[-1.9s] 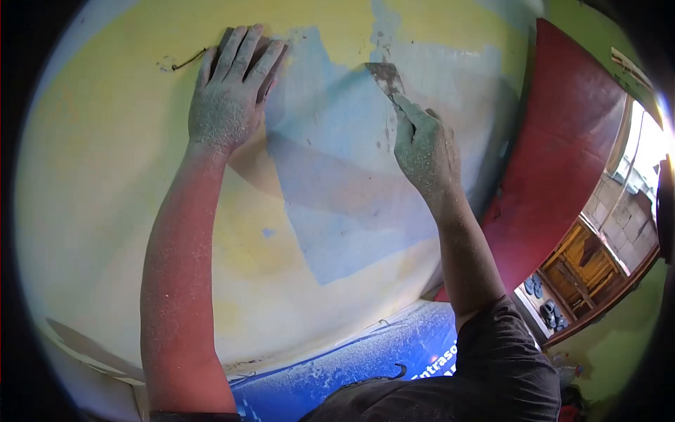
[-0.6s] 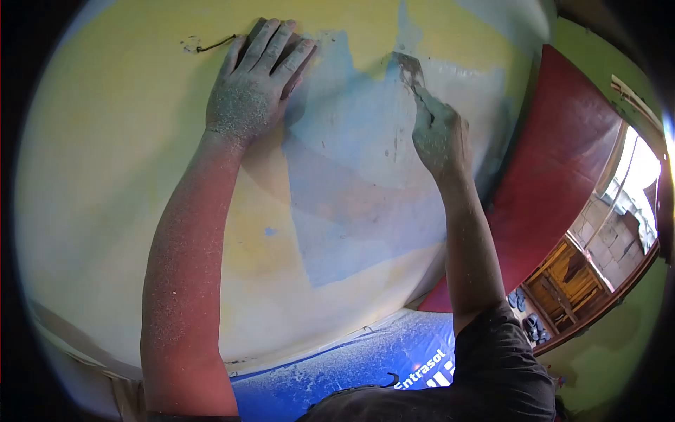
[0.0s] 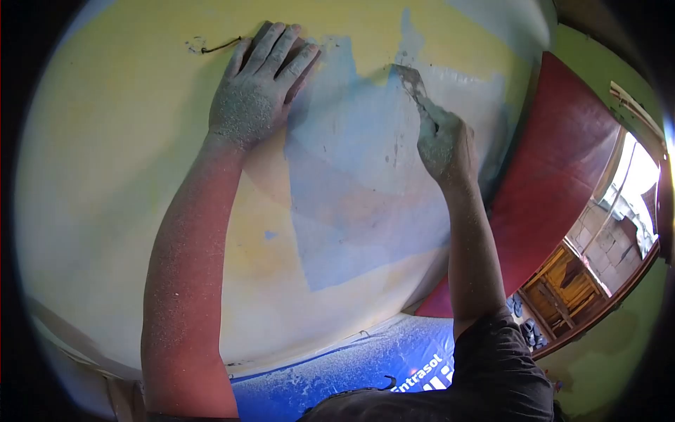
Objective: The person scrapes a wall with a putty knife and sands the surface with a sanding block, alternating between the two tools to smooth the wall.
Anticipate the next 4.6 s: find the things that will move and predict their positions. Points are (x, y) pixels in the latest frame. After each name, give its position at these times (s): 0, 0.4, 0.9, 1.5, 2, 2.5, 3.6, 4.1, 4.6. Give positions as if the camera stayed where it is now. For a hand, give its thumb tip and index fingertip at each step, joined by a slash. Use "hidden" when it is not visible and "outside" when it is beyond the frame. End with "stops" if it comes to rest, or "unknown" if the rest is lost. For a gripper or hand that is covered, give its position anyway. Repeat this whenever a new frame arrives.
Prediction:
metal putty knife: (417, 92) (415, 92) (414, 90) (415, 86) (422, 70) (419, 75) (397, 123) (404, 106) (399, 110)
right hand: (428, 116)/(421, 99) (422, 122)/(419, 104) (428, 118)/(420, 101) (426, 110)/(419, 94) (431, 97)/(426, 82) (430, 98)/(424, 83) (406, 149)/(403, 132) (416, 133)/(413, 119) (412, 135)/(408, 122)

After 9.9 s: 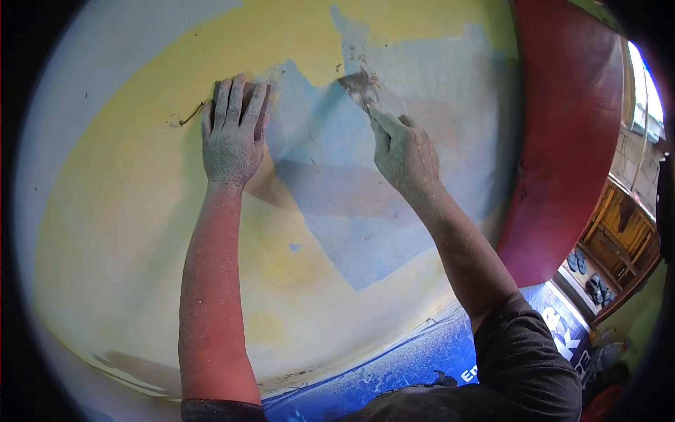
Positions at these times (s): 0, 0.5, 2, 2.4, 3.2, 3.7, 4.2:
metal putty knife: (368, 98) (408, 247) (414, 117) (377, 99) (382, 109) (371, 91) (365, 78)
reddish-brown sandpaper pad: (243, 104) (243, 105) (362, 159) (331, 147) stops
left hand: (262, 116)/(262, 84) (263, 115)/(261, 84) (353, 164)/(346, 155) (325, 142)/(313, 137) (321, 137)/(312, 130) stops
right hand: (381, 129)/(377, 114) (389, 266)/(401, 262) (428, 153)/(424, 128) (392, 134)/(380, 111) (397, 132)/(387, 120) (385, 119)/(375, 104) (382, 107)/(372, 87)

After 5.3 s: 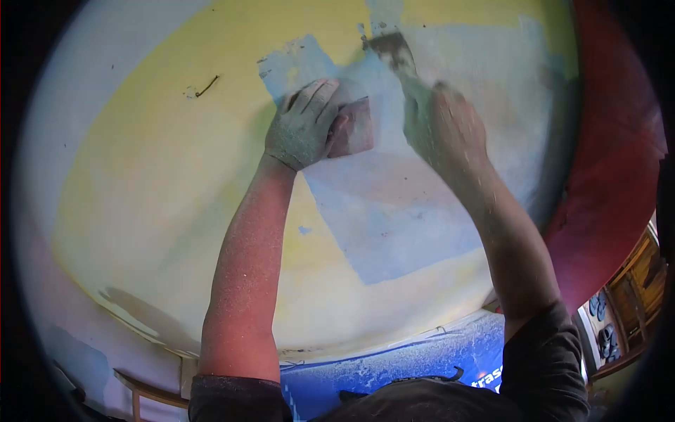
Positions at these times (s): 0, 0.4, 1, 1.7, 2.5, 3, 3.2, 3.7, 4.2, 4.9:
metal putty knife: (402, 65) (401, 62) (403, 59) (395, 40) (391, 25) (386, 61) (396, 94) (393, 76) (382, 56) (383, 103)
right hand: (416, 98)/(407, 80) (414, 93)/(405, 77) (419, 87)/(407, 72) (415, 74)/(406, 64) (411, 56)/(398, 46) (400, 94)/(391, 78) (409, 121)/(401, 103) (407, 106)/(396, 87) (399, 89)/(385, 68) (399, 129)/(389, 113)

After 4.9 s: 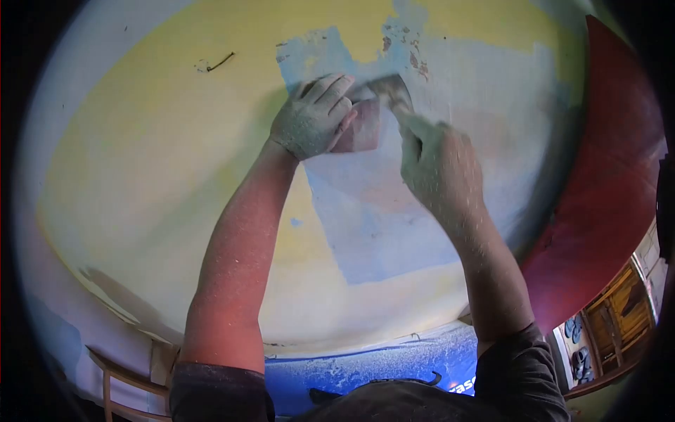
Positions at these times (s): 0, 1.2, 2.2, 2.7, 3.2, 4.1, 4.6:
metal putty knife: (400, 105) (397, 158) (389, 116) (375, 82) (381, 95) (373, 75) (377, 80)
reddish-brown sandpaper pad: (356, 127) (358, 156) (313, 159) (296, 127) (304, 142) (290, 119) (297, 129)
left hand: (352, 108)/(343, 101) (354, 151)/(350, 135) (358, 122)/(362, 85) (348, 91)/(347, 55) (353, 101)/(352, 67) (345, 86)/(347, 49) (349, 94)/(348, 57)
right hand: (412, 133)/(403, 116) (403, 191)/(408, 162) (394, 147)/(394, 109) (383, 120)/(382, 85) (387, 131)/(385, 92) (385, 112)/(382, 72) (391, 113)/(384, 76)

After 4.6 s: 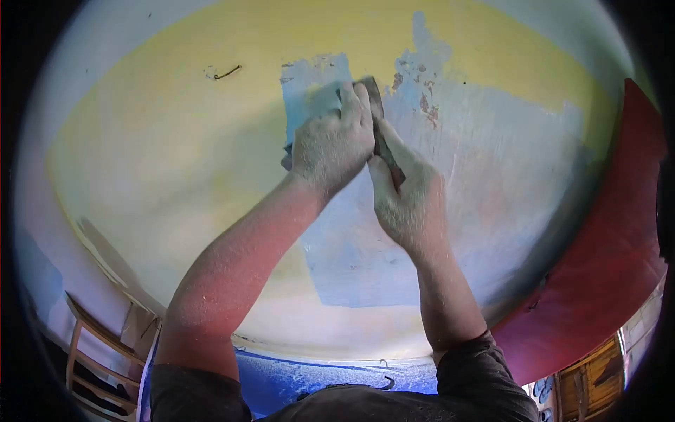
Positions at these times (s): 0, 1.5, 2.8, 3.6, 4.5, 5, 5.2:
metal putty knife: (377, 121) (373, 119) (367, 115) (373, 111) (398, 143) (398, 140) (395, 138)
reddish-brown sandpaper pad: (288, 157) (285, 150) (277, 146) (282, 140) (309, 159) (307, 151) (307, 139)
left hand: (348, 129)/(353, 89) (344, 120)/(347, 79) (340, 108)/(339, 72) (347, 107)/(346, 71) (370, 135)/(377, 102) (372, 131)/(379, 101) (375, 121)/(376, 103)
right hand: (380, 163)/(382, 120) (375, 155)/(375, 113) (369, 147)/(369, 110) (377, 143)/(377, 110) (399, 176)/(401, 141) (395, 170)/(397, 139) (387, 165)/(395, 138)

